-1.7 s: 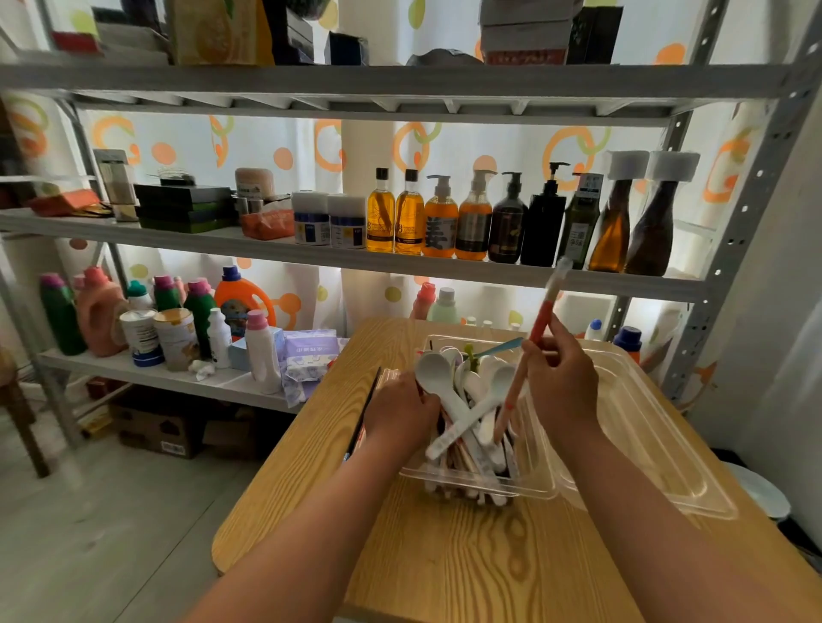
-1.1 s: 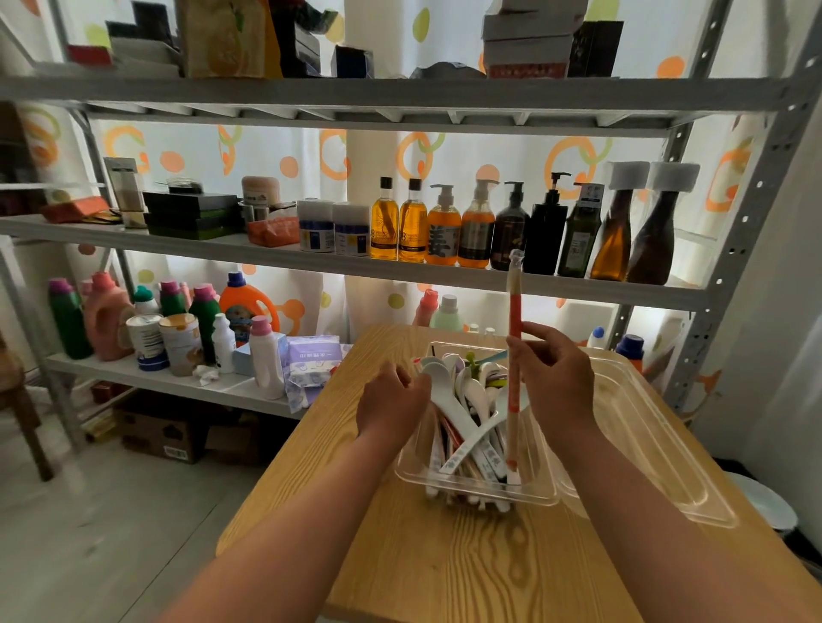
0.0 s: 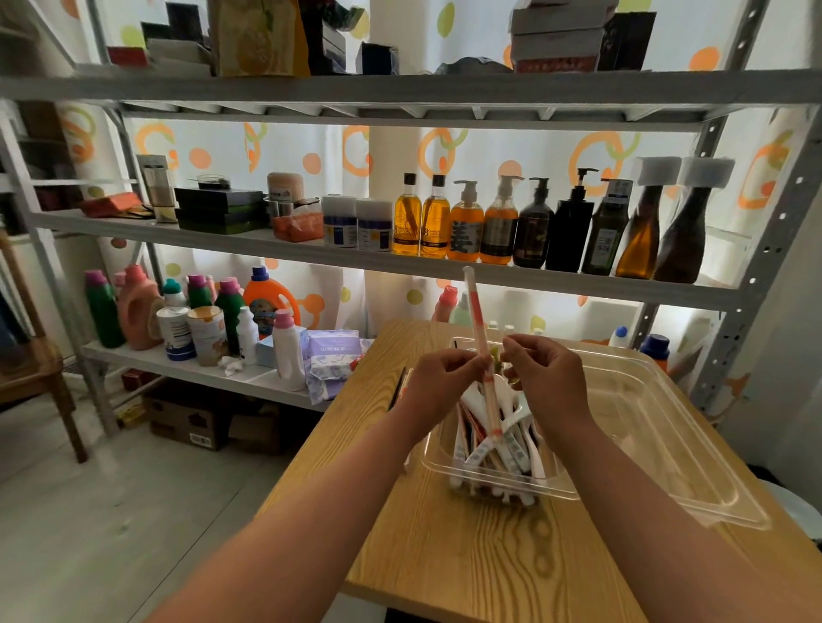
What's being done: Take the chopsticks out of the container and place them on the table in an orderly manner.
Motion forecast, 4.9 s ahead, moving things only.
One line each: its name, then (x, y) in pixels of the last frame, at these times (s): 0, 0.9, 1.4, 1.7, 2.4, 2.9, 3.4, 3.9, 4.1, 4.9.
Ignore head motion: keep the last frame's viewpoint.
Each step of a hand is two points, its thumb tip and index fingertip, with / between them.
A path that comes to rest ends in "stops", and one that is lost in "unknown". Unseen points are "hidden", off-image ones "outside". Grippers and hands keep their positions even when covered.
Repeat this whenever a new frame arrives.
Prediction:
red-printed wrapped chopsticks: (484, 360) (377, 400) (385, 406) stops
red-printed wrapped chopsticks: hidden hidden hidden hidden hidden (465, 411) (469, 409) (482, 388) (502, 368) (487, 371)
large white plastic spoon: (501, 430) (501, 430) (501, 430) (501, 430) (503, 428) (520, 410) (525, 404) (520, 401) hidden hidden
left hand: (488, 356)/(494, 366) (382, 394)/(373, 403) (386, 402)/(375, 406) (391, 389)/(374, 391) (450, 368)/(439, 356) (445, 367)/(450, 345) (457, 377)/(448, 344) (453, 370)/(443, 356) (441, 367)/(437, 354) (487, 357)/(494, 367)
right hand: (511, 338)/(509, 331) (499, 359)/(496, 355) (502, 364)/(497, 362) (501, 368)/(496, 364) (523, 387)/(523, 370) (470, 417)/(471, 407) (470, 417)/(475, 413) (486, 400)/(483, 401) (502, 366)/(501, 365) (498, 357)/(487, 349)

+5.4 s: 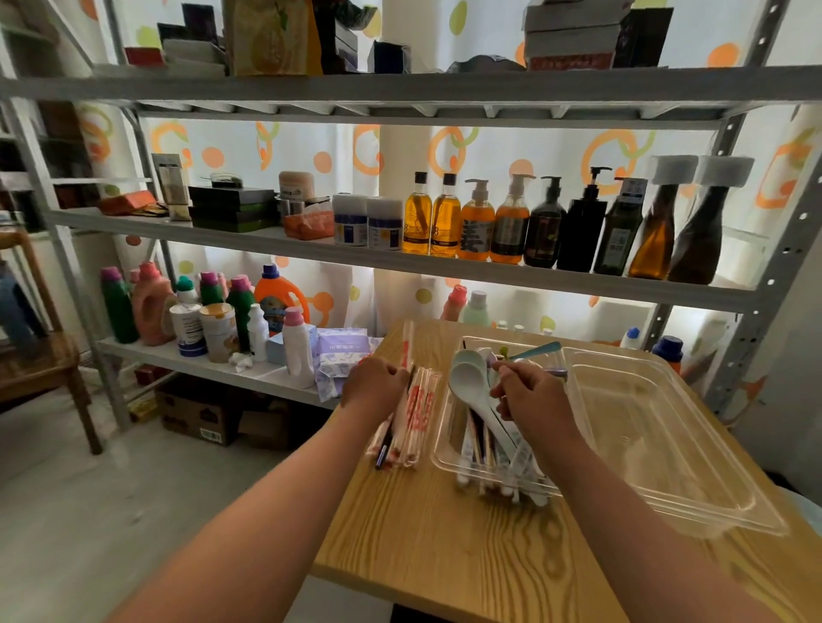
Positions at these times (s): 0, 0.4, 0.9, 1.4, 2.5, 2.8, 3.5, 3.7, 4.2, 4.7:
red-printed wrapped chopsticks: (399, 383) (381, 407) (387, 408) hidden hidden hidden hidden hidden hidden hidden
red-printed wrapped chopsticks: hidden hidden hidden hidden hidden hidden (515, 380) (507, 379) (478, 370) (408, 388)
large white plastic spoon: (492, 419) (492, 419) (492, 419) (490, 417) (502, 401) (513, 393) (519, 431) (519, 430) hidden hidden
left hand: (402, 366)/(401, 383) (372, 398)/(367, 411) (386, 398)/(379, 405) (415, 364)/(412, 369) (457, 373)/(443, 364) (462, 375)/(452, 373) (458, 368)/(453, 374) (471, 354)/(475, 369) (472, 348)/(482, 366) (412, 363)/(408, 375)
right hand: (506, 364)/(494, 358) (500, 366)/(489, 363) (495, 379)/(484, 371) (476, 418)/(496, 413) (486, 397)/(495, 421) (488, 381)/(499, 413) (512, 379)/(511, 393) (505, 378)/(504, 391) (491, 377)/(486, 389) (486, 380)/(484, 396)

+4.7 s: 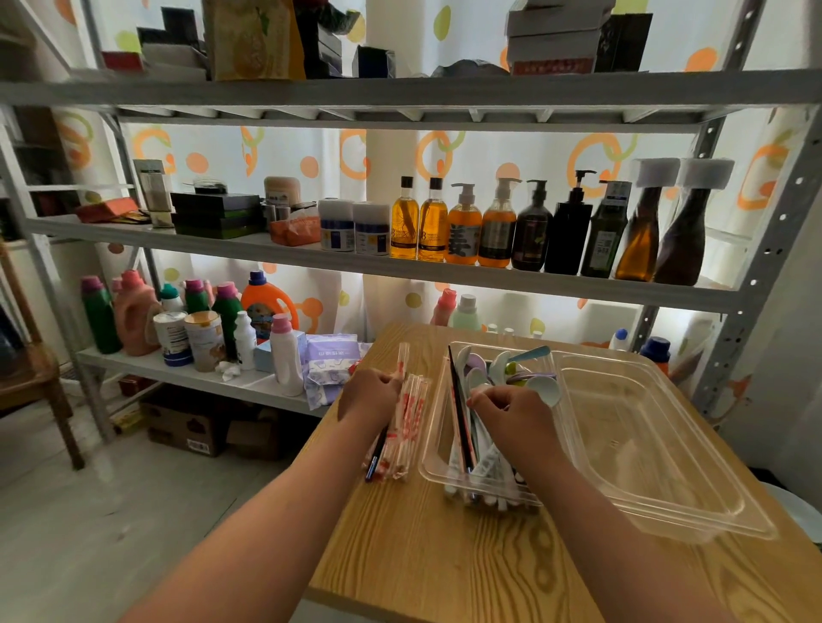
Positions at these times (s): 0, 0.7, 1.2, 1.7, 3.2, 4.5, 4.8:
red-printed wrapped chopsticks: (396, 396) (395, 417) hidden hidden hidden hidden hidden
black chopstick: (457, 409) (457, 409) (457, 409) (456, 401) (452, 385) (395, 410) hidden
left hand: (399, 371)/(395, 383) (395, 401)/(382, 406) (419, 375)/(416, 381) (443, 370)/(436, 385) (455, 381)/(459, 392) (402, 389)/(389, 392) (429, 375)/(423, 379)
right hand: (473, 387)/(471, 404) (474, 396)/(473, 413) (466, 400)/(467, 408) (453, 419)/(463, 417) (456, 396)/(459, 406) (453, 411)/(455, 415) (441, 426)/(456, 426)

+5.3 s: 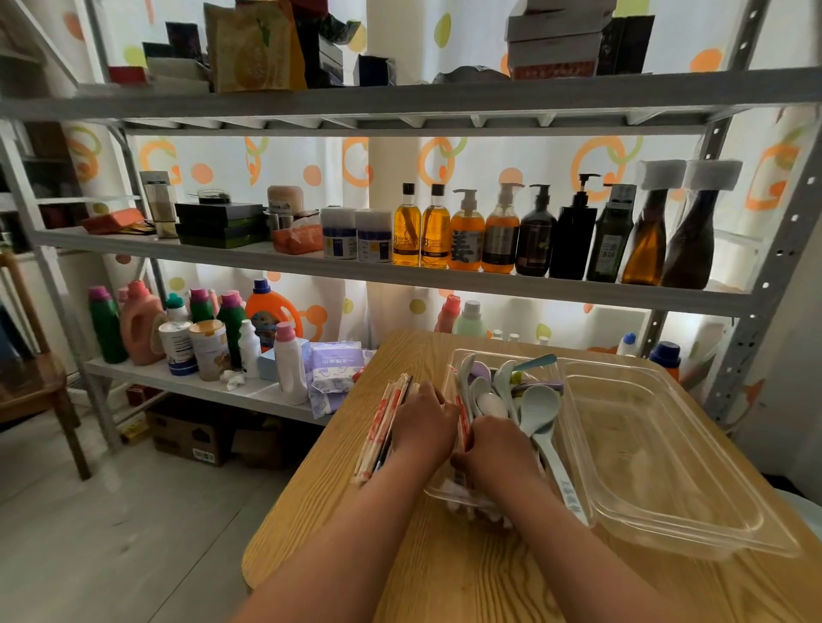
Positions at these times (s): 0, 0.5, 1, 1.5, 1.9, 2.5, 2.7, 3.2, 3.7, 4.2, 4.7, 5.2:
red-printed wrapped chopsticks: (464, 428) (465, 424) (475, 404) (456, 388) (414, 401) (408, 431) (407, 432) hidden hidden hidden hidden hidden
red-printed wrapped chopsticks: hidden hidden (468, 442) (468, 442) (468, 442) (468, 442) (468, 442) (466, 427) (472, 425) (480, 393) (497, 391) (478, 381)
left hand: (448, 396)/(440, 396) (456, 390)/(441, 394) (442, 384)/(440, 398) (456, 372)/(462, 387) (419, 374)/(423, 386) (410, 409)/(396, 415) (408, 403)/(395, 406) (453, 385)/(447, 385) (458, 386)/(451, 394) (454, 376)/(448, 395) (463, 375)/(465, 383) (472, 370)/(483, 382)
right hand: (449, 444)/(463, 435) (459, 409)/(469, 417) (476, 402)/(480, 414) (456, 394)/(464, 406) (461, 399)/(460, 414) (475, 405)/(472, 419) (472, 405)/(472, 418) (460, 425)/(475, 421) (462, 431)/(478, 422) (475, 399)/(481, 413) (499, 391)/(496, 398) (484, 387)/(483, 393)

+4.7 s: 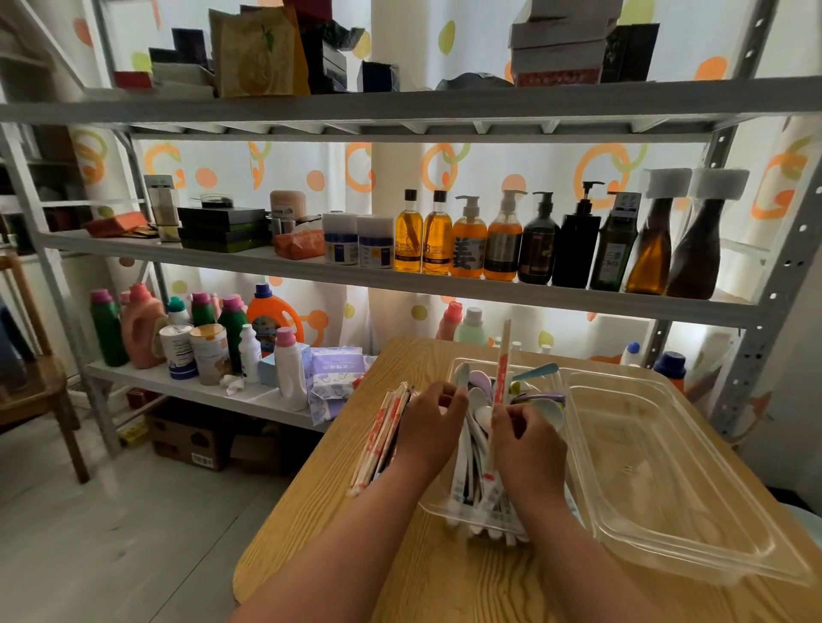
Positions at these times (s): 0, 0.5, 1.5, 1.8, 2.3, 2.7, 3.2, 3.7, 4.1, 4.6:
red-printed wrapped chopsticks: (497, 405) (477, 394) (399, 435) (399, 434) hidden hidden hidden hidden hidden hidden
large white plastic spoon: (563, 462) (563, 462) (563, 462) (563, 462) (518, 456) (514, 456) (507, 443) (538, 435) (536, 424) (537, 426)
left hand: (463, 385)/(465, 393) (472, 381)/(483, 393) (401, 415)/(392, 418) (400, 409)/(390, 410) (473, 382)/(472, 385) (467, 404)/(455, 392) (497, 418)/(477, 392) (509, 446)/(490, 411) (513, 464)/(495, 407) (503, 458)/(507, 418)
right hand: (499, 402)/(496, 409) (484, 399)/(483, 404) (485, 403)/(476, 422) (478, 405)/(472, 419) (527, 419)/(537, 412) (534, 456)/(544, 452) (515, 430)/(519, 443) (507, 439)/(521, 412) (516, 444)/(513, 427) (509, 451)/(510, 438)

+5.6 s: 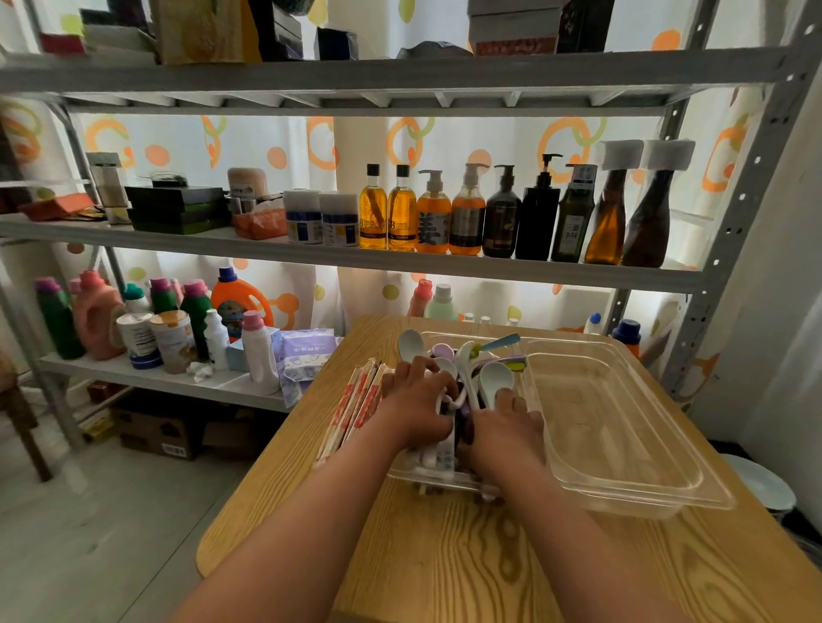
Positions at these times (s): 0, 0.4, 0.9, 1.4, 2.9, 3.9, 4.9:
left hand: (449, 416)/(455, 387) (458, 430)/(461, 377) (438, 420)/(466, 369) (442, 419)/(465, 370) (455, 392)/(464, 372) (440, 367)/(440, 355) (370, 348)/(378, 373)
right hand: (457, 431)/(464, 410) (446, 440)/(455, 413) (426, 457)/(454, 418) (457, 439)/(450, 410) (451, 434)/(467, 443) (457, 363)/(451, 378) (374, 367)/(375, 350)

